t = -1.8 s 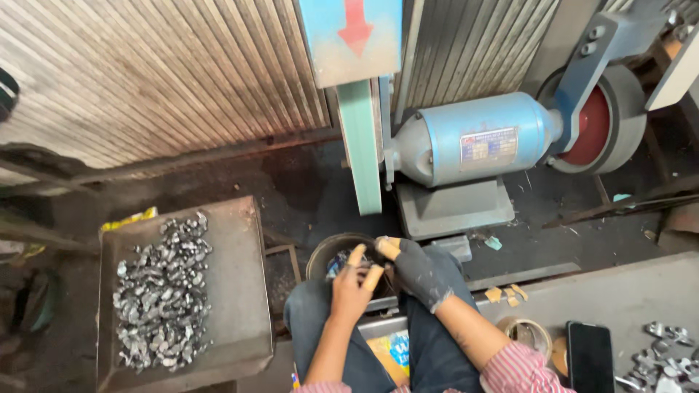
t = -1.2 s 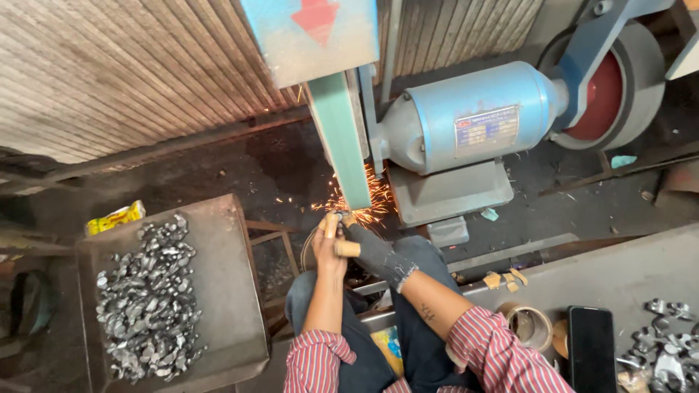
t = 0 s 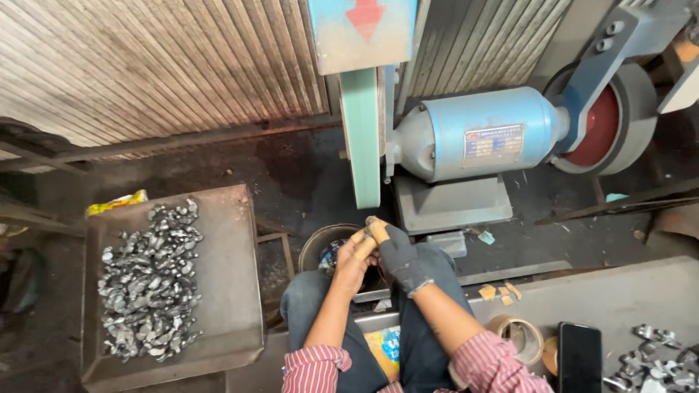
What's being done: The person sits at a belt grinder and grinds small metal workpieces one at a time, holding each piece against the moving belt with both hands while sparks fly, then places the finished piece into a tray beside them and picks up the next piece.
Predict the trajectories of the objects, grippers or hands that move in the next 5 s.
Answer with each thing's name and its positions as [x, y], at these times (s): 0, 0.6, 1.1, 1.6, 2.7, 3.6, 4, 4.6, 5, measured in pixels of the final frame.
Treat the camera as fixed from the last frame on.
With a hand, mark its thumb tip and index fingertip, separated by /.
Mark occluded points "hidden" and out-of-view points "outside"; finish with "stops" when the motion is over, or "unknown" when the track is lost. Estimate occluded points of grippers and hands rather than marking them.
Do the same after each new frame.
small shiny metal workpiece: [368, 228] [351, 218] hidden hidden hidden hidden hidden hidden hidden
small shiny metal workpiece: hidden hidden hidden [369, 256] [372, 238] [352, 217] [373, 232] [372, 220] [363, 223]
left hand: [365, 236]/[368, 229] [339, 209]/[339, 203] [214, 323]/[213, 308] [361, 268]/[365, 265] [373, 253]/[380, 255] [341, 228]/[340, 218] [383, 248]/[382, 243] [375, 235]/[368, 233] [363, 225]/[364, 217]
right hand: [371, 225]/[363, 230] [342, 240]/[339, 223] [339, 277]/[342, 252] [372, 258]/[360, 254] [360, 260]/[357, 230] [342, 237]/[338, 222] [370, 236]/[365, 239] [365, 225]/[371, 220] [370, 225]/[363, 224]

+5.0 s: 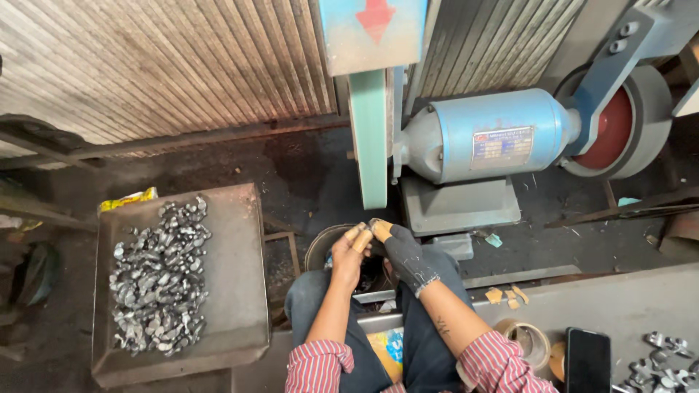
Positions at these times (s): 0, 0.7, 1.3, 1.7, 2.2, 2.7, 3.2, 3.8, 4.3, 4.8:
small shiny metal workpiece: [369, 225] [346, 249] hidden hidden hidden hidden hidden hidden hidden hidden
small shiny metal workpiece: hidden hidden hidden [391, 272] [375, 223] [373, 255] [361, 217] [375, 239] [377, 221] [369, 226]
left hand: [368, 227]/[370, 219] [302, 270]/[293, 263] [270, 270]/[261, 271] [392, 282]/[398, 274] [370, 227]/[375, 227] [379, 266]/[377, 266] [358, 227]/[361, 220] [385, 247]/[384, 243] [383, 238]/[383, 236] [370, 229]/[372, 221]
right hand: [376, 227]/[369, 226] [350, 251]/[354, 225] [335, 281]/[340, 246] [394, 272]/[381, 272] [361, 226]/[360, 221] [373, 266]/[375, 236] [364, 230]/[354, 227] [374, 242]/[371, 243] [370, 222]/[370, 224] [376, 227]/[370, 227]

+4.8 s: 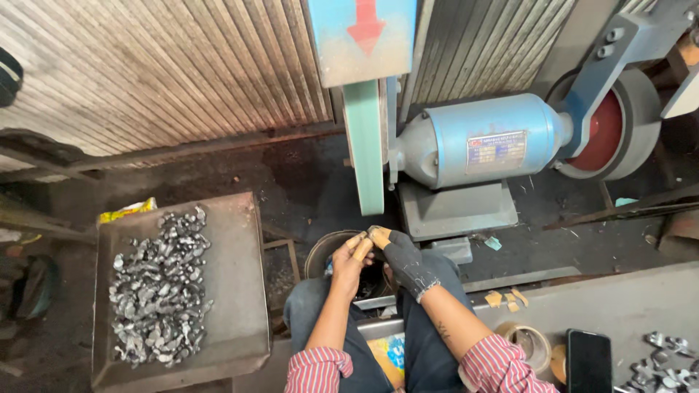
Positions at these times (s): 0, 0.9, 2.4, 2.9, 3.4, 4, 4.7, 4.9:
small shiny metal workpiece: [369, 231] [372, 273] hidden hidden hidden hidden hidden hidden
small shiny metal workpiece: hidden hidden hidden hidden hidden [324, 267] [369, 227] [368, 233]
left hand: [370, 235]/[372, 226] [370, 285]/[356, 274] unknown
right hand: [376, 233]/[370, 233] [383, 300]/[354, 263] unknown

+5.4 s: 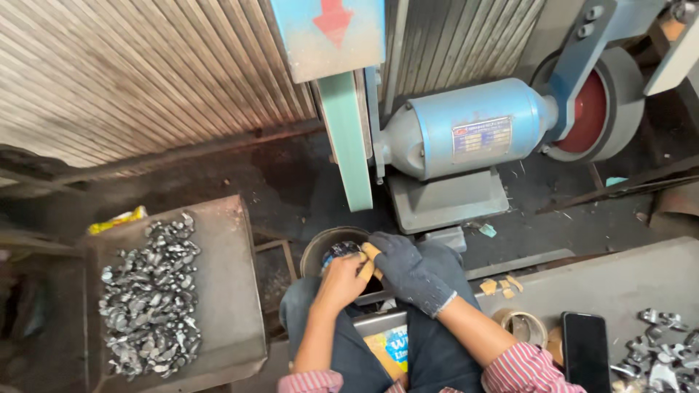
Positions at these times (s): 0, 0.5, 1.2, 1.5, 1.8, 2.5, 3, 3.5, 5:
small shiny metal workpiece: [363, 255] [350, 219] [363, 217] [365, 224] [371, 222] [351, 220] hidden hidden hidden
small shiny metal workpiece: hidden hidden hidden hidden hidden hidden hidden [336, 265] [374, 251]
left hand: [372, 264]/[371, 259] [344, 234]/[345, 226] [375, 241]/[374, 235] [375, 243]/[373, 241] [369, 238]/[363, 228] [341, 216]/[335, 205] [181, 316]/[177, 311] [310, 279]/[318, 273] [373, 250]/[363, 234]
right hand: [364, 262]/[369, 240] [352, 234]/[345, 231] [366, 228]/[363, 231] [361, 223]/[362, 226] [366, 227]/[367, 224] [353, 237]/[343, 227] [342, 279]/[344, 257] [349, 265]/[338, 265] [378, 235]/[365, 241]

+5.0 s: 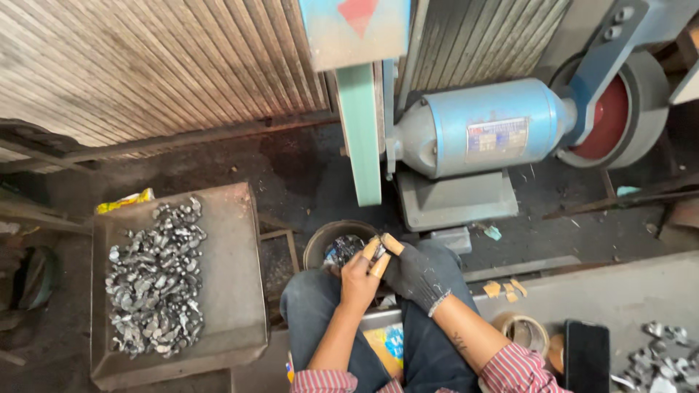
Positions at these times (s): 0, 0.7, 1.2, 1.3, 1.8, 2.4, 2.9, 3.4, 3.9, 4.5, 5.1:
small shiny metal workpiece: [379, 248] [371, 239] [371, 221] [374, 217] [364, 220] hidden hidden hidden hidden hidden hidden
small shiny metal workpiece: hidden hidden hidden hidden hidden hidden hidden hidden hidden [215, 288] [390, 284]
left hand: [378, 247]/[369, 230] [377, 247]/[372, 244] [384, 234]/[383, 232] [383, 234]/[380, 227] [363, 224]/[363, 216] [322, 255]/[301, 240] [326, 315]/[306, 303] [358, 308]/[344, 292] [223, 301]/[211, 301] [229, 289]/[222, 280] [383, 295]/[393, 294]
right hand: [384, 233]/[371, 238] [371, 243]/[369, 238] [372, 218]/[373, 219] [371, 220]/[378, 217] [371, 225]/[362, 222] [384, 246]/[394, 220] [454, 240]/[466, 239] [456, 241]/[464, 238] [464, 215]/[468, 212] [359, 304]/[359, 278] [387, 296]/[370, 279]

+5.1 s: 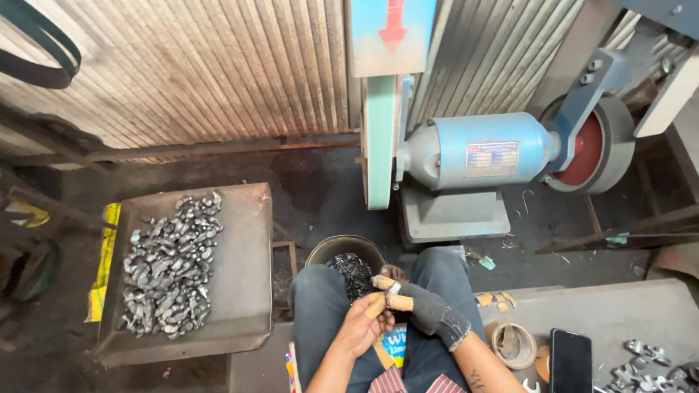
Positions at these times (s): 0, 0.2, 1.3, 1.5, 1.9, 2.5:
small shiny metal workpiece: [392, 289] [389, 278] [378, 251] [374, 240] [349, 222] [375, 226]
left hand: [385, 299]/[394, 299] [384, 282]/[393, 285] [374, 261]/[367, 250] [370, 245]/[367, 240] [353, 235]/[354, 235] [382, 244]/[383, 243]
right hand: [390, 298]/[373, 284] [390, 282]/[369, 273] [379, 251]/[376, 252] [380, 237]/[368, 241] [355, 246]/[353, 223] [376, 227]/[376, 231]

